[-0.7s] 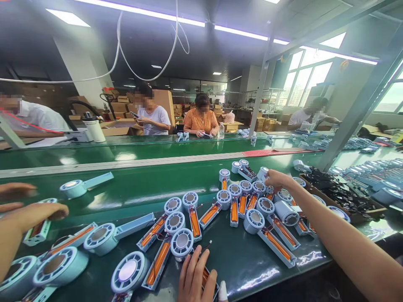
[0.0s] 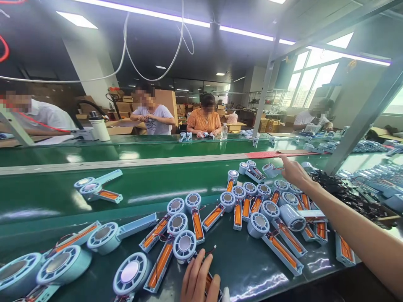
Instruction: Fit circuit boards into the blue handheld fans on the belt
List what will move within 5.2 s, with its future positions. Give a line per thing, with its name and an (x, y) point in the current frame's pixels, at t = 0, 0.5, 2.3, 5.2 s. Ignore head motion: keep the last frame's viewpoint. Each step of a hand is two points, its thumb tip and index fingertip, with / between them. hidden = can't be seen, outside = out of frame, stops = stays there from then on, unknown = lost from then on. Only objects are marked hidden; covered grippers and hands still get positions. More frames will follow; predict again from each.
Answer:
blue handheld fan with orange battery: hidden (192, 258) (192, 256) (186, 264)
blue handheld fan with orange battery: (269, 239) (248, 242) (214, 268) (222, 268)
right hand: (281, 168)/(278, 159) (286, 261)/(282, 233) outside/(229, 272) (235, 286)/(221, 274)

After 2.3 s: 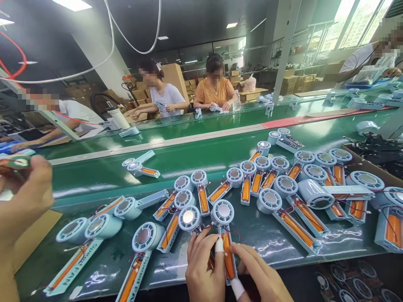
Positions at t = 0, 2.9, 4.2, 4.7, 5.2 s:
blue handheld fan with orange battery: (191, 229) (187, 236) stops
blue handheld fan with orange battery: (225, 232) (233, 233) (237, 236) stops
black circuit board: hidden hidden (211, 262) (213, 253) (211, 254)
right hand: (243, 276)/(229, 246) (235, 257)/(220, 246) (233, 243)/(225, 236) (232, 252)/(220, 244) (232, 250)/(222, 248)

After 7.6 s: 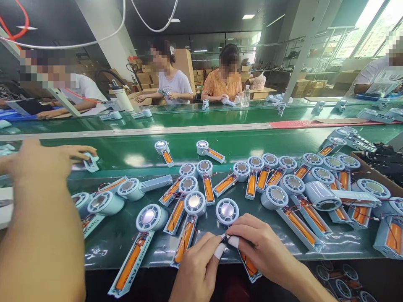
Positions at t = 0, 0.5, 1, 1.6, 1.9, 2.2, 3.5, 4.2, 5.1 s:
blue handheld fan with orange battery: (232, 225) (230, 233) (227, 227) (228, 228) (228, 227) (229, 227) (229, 234) (229, 232) (227, 229)
black circuit board: (224, 241) (214, 243) (217, 245) (218, 244) (216, 248) (218, 249) (214, 252) (213, 248) (219, 246)
left hand: (221, 247)/(231, 251) (211, 247)/(216, 241) (222, 247)/(228, 250) (221, 248)/(221, 246) (220, 251)/(220, 237) (220, 256)/(223, 240) (206, 268)/(229, 241) (209, 257)/(213, 232) (210, 264)/(217, 245)
right hand: (233, 236)/(224, 239) (249, 250)/(229, 256) (236, 241)/(223, 244) (236, 243)/(227, 249) (237, 237)/(227, 243) (236, 238)/(229, 247) (242, 229)/(231, 230) (226, 236)/(221, 234) (233, 243)/(219, 244)

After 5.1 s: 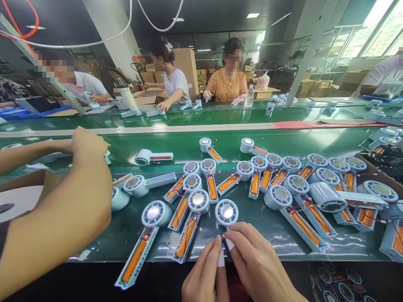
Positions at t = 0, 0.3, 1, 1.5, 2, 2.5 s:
blue handheld fan with orange battery: (231, 226) (232, 230) (232, 230) (234, 242) (232, 237) hidden
black circuit board: (223, 243) (225, 242) (258, 265) (270, 282) (258, 249) (264, 250)
left hand: (214, 260)/(222, 242) (220, 252)/(230, 240) unknown
right hand: (237, 241)/(223, 241) (235, 238)/(222, 239) (234, 241)/(232, 236) (251, 257)/(245, 257) (247, 252)/(242, 242) (249, 245)/(242, 229)

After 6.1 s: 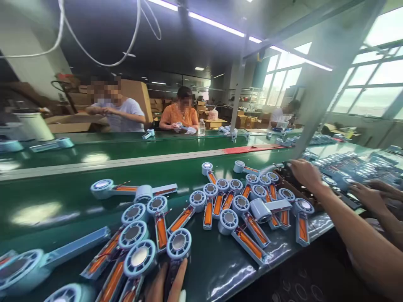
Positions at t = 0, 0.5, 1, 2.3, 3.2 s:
blue handheld fan with orange battery: (239, 234) (239, 234) (228, 249) (219, 266) (219, 261)
black circuit board: hidden (207, 267) (203, 282) (203, 278) (196, 286)
right hand: (286, 160)/(285, 166) (221, 300)/outside (239, 260)/(226, 248) (232, 264)/(217, 265) (223, 270)/(212, 273)

